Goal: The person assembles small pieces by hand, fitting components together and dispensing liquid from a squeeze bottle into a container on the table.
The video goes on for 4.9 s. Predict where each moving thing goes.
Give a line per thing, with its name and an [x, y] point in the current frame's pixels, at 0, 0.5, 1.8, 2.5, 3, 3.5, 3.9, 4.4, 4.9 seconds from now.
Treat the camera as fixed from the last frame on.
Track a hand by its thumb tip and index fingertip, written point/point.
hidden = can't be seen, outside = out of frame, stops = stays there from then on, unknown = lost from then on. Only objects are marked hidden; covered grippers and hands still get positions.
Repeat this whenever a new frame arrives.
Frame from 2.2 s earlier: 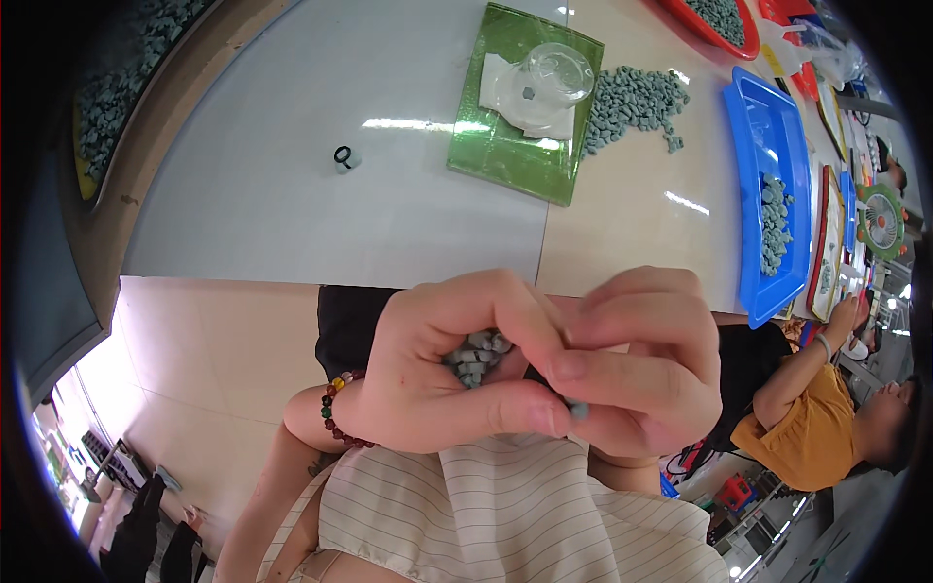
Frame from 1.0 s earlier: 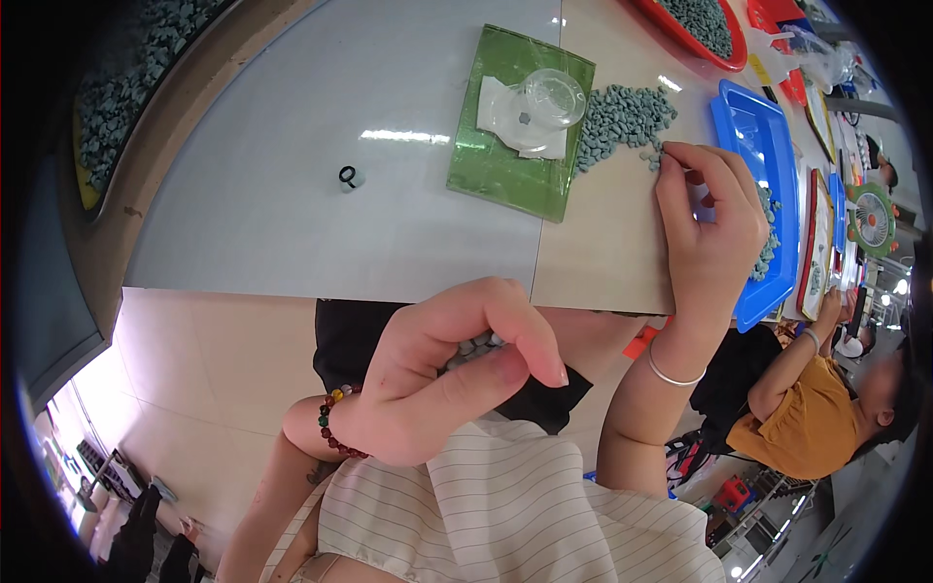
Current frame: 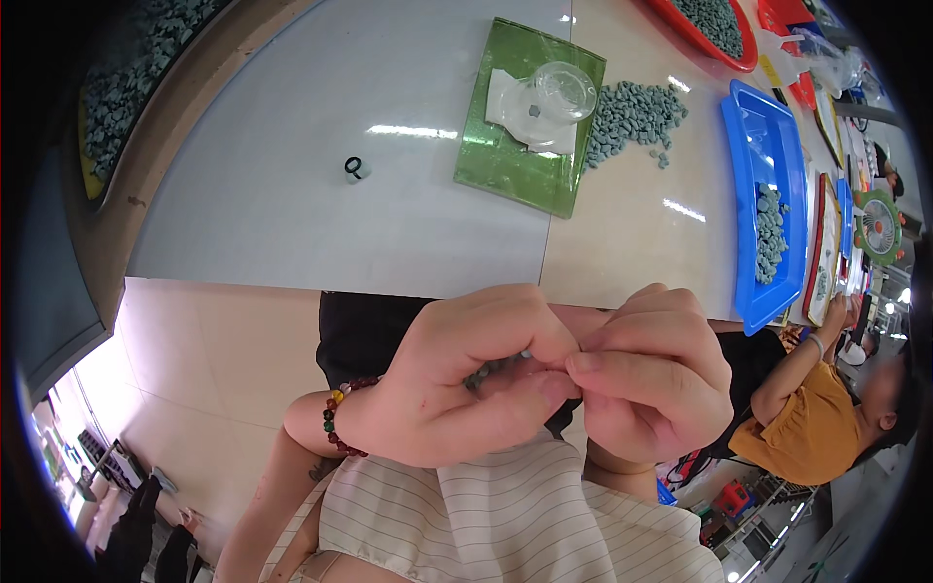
handful of gray-green plastic parts: [493, 370] hidden [429, 362] [457, 355] [449, 374] [484, 354] [465, 365] [442, 378] [470, 373]
tiny gray-green plastic piece: [619, 275] [569, 369] [621, 124] [595, 364] [573, 372] hidden hidden hidden hidden
gray-green plastic toy body: hidden hidden [497, 398] [560, 360] [562, 376] [578, 377] hidden hidden hidden
left hand: [552, 393]/[545, 383] [532, 376]/[539, 366] [499, 459]/[499, 394] [535, 382]/[531, 333] [551, 388]/[544, 355] [569, 387]/[560, 344] [490, 263]/[531, 343] [463, 278]/[537, 356] [486, 337]/[525, 376]
right hand: [570, 379]/[582, 358] [563, 368]/[582, 349] [649, 135]/[650, 124] [611, 367]/[615, 347] [563, 353]/[587, 345] [567, 372]/[605, 338] [785, 261]/[799, 246] [678, 181]/[685, 167] [685, 188]/[687, 178]

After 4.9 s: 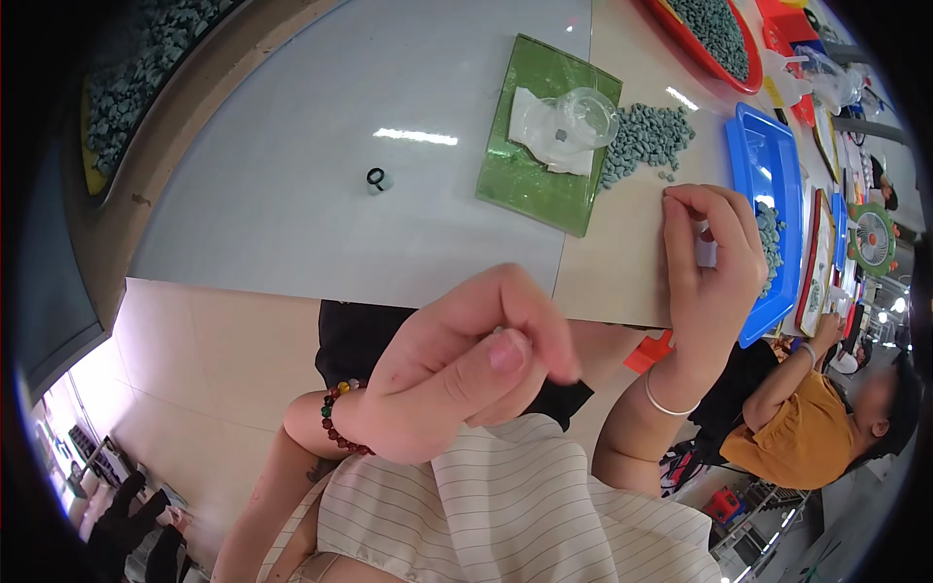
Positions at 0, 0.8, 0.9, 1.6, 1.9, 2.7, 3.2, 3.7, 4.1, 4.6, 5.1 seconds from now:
handful of gray-green plastic parts: [488, 381] [518, 375] [516, 375] [487, 382] [473, 385] [447, 367] [449, 377] [488, 363] [429, 315] [470, 339] [491, 375]
tiny gray-green plastic piece: [665, 191] hidden hidden hidden [617, 132] [592, 374] [572, 373] hidden hidden hidden hidden
gray-green plastic toy body: hidden hidden hidden hidden [549, 389] [558, 367] [563, 378] [586, 394] hidden hidden hidden
tiny gray-green plastic piece: hidden hidden hidden hidden hidden hidden hidden hidden hidden [669, 169] [586, 389]
left hand: [514, 347]/[542, 384] [573, 396]/[569, 391] [572, 397]/[568, 393] [558, 363]/[573, 370] [546, 391]/[566, 399] [534, 376]/[526, 349] [547, 384]/[535, 363] [569, 396]/[572, 359] [447, 219]/[482, 200] [475, 262]/[497, 338] [574, 393]/[582, 369]
right hand: [688, 206]/[690, 196] [592, 372]/[611, 371] [591, 372]/[611, 372] [646, 252]/[671, 236] [654, 144]/[659, 131] [580, 365]/[603, 350] [566, 362]/[590, 352] [547, 395]/[592, 346] [778, 266]/[798, 251] [688, 185]/[693, 172] [574, 371]/[598, 373]

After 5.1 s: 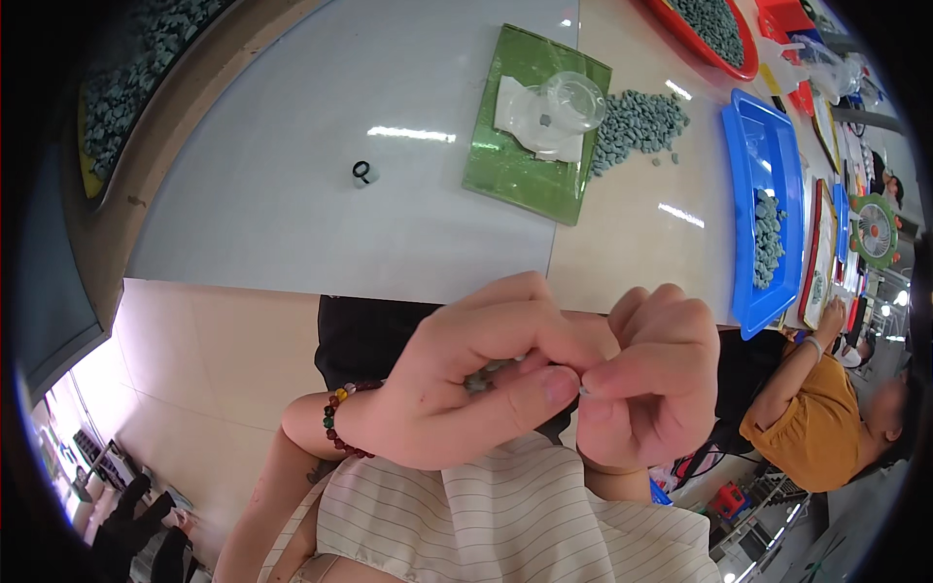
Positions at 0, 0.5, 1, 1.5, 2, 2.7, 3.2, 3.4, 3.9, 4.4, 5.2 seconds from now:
handful of gray-green plastic parts: [485, 376] [479, 374] [471, 372] [463, 370] [452, 366] [467, 365] [468, 374] [509, 368] [437, 299] [460, 328] [491, 366]
tiny gray-green plastic piece: [585, 389] [576, 401] [560, 368] [600, 116] [652, 362] [603, 380] hidden hidden hidden hidden hidden
gray-green plastic toy body: hidden hidden hidden hidden hidden [584, 378] [583, 396] [608, 404] hidden hidden hidden
tiny gray-green plastic piece: hidden hidden hidden hidden hidden [681, 161] [681, 161] [681, 161] [681, 161] [656, 148] [616, 235]
left hand: [571, 395]/[581, 369] [560, 402]/[546, 390] [530, 374]/[535, 358] [517, 400]/[547, 377] [531, 422]/[576, 372] [559, 390]/[569, 350] [561, 407]/[567, 375] [601, 408]/[585, 369] [402, 212]/[467, 204] [431, 287]/[481, 355] [551, 394]/[531, 387]
right hand: [572, 370]/[597, 373] [563, 386]/[589, 381] [577, 352]/[603, 335] [635, 123]/[639, 110] [652, 364]/[641, 337] [582, 365]/[607, 361] [569, 395]/[611, 377] [563, 398]/[620, 356] [780, 246]/[793, 229] [681, 167]/[684, 158] [557, 378]/[583, 366]

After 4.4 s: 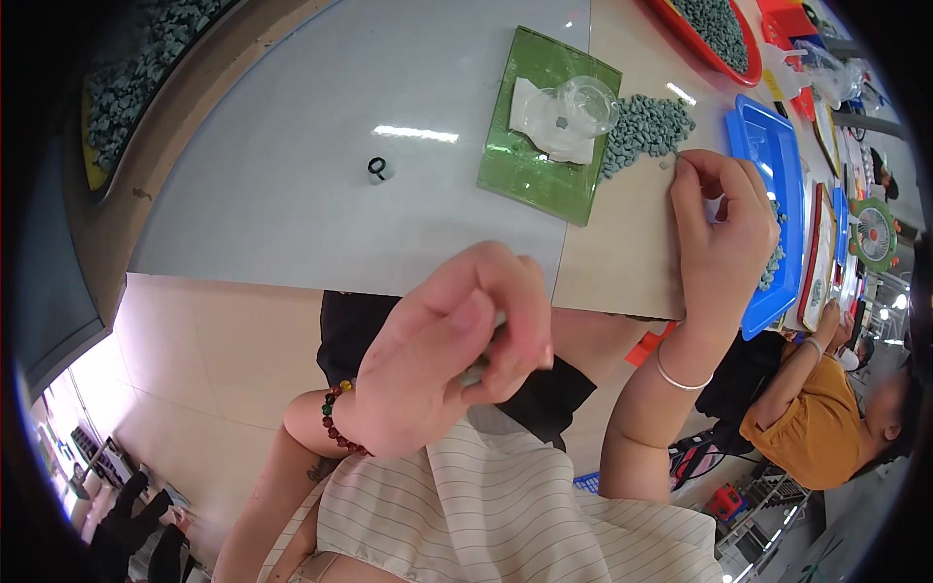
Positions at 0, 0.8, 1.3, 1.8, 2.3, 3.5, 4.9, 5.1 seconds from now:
handful of gray-green plastic parts: [487, 333] [515, 369] [477, 359] [464, 356] [451, 353] [489, 364] [553, 333] [552, 362]
tiny gray-green plastic piece: [676, 157] [649, 246] [596, 364] [597, 124] [626, 334] [609, 387] hidden hidden
tiny gray-green plastic piece: [663, 165] [663, 165] [663, 165] [663, 165] [663, 165] [663, 165] hidden [605, 389]
left hand: [471, 295]/[510, 359] [574, 396]/[553, 390] [540, 382]/[550, 370] [502, 396]/[554, 385] [541, 406]/[553, 376] [580, 430]/[568, 383] [587, 354]/[617, 345] [606, 380]/[602, 359]
right hand: [693, 173]/[696, 164] [577, 380]/[607, 370] [607, 339]/[636, 332] [654, 125]/[661, 120] [636, 334]/[614, 316] [575, 400]/[615, 378] [670, 256]/[679, 255] [591, 368]/[611, 368]

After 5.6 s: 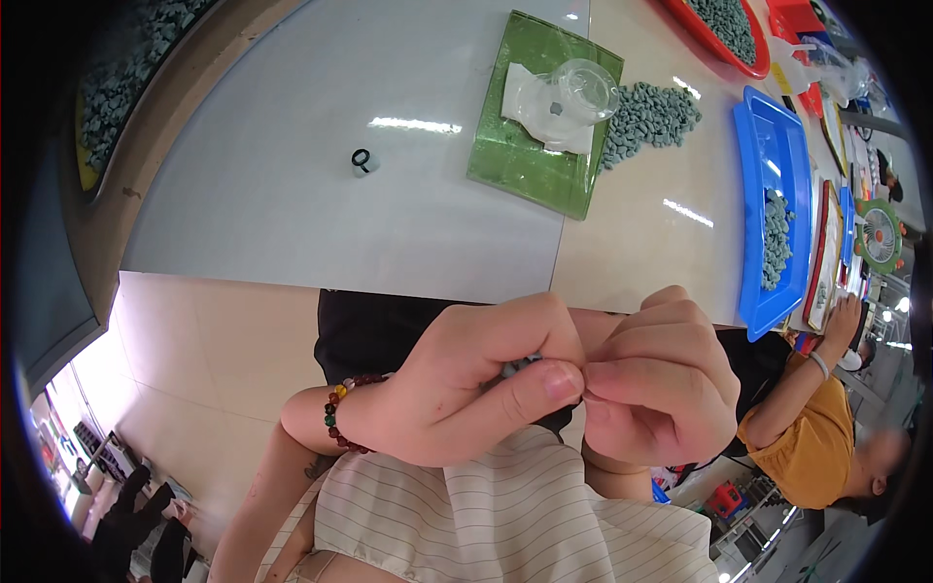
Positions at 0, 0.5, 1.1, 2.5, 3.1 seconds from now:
handful of gray-green plastic parts: [518, 366] [457, 370] [384, 374] [459, 400] [486, 370]
tiny gray-green plastic piece: hidden hidden [551, 118] [583, 423] hidden
gray-green plastic toy body: hidden hidden [439, 405] [572, 421] [569, 400]
left hand: [573, 390]/[551, 384] [515, 331]/[526, 342] [452, 445]/[451, 405] [555, 445]/[539, 407] [559, 417]/[554, 374]
right hand: [571, 373]/[600, 364] [592, 311]/[621, 305] [588, 115]/[585, 102] [559, 395]/[591, 399] [552, 394]/[586, 373]

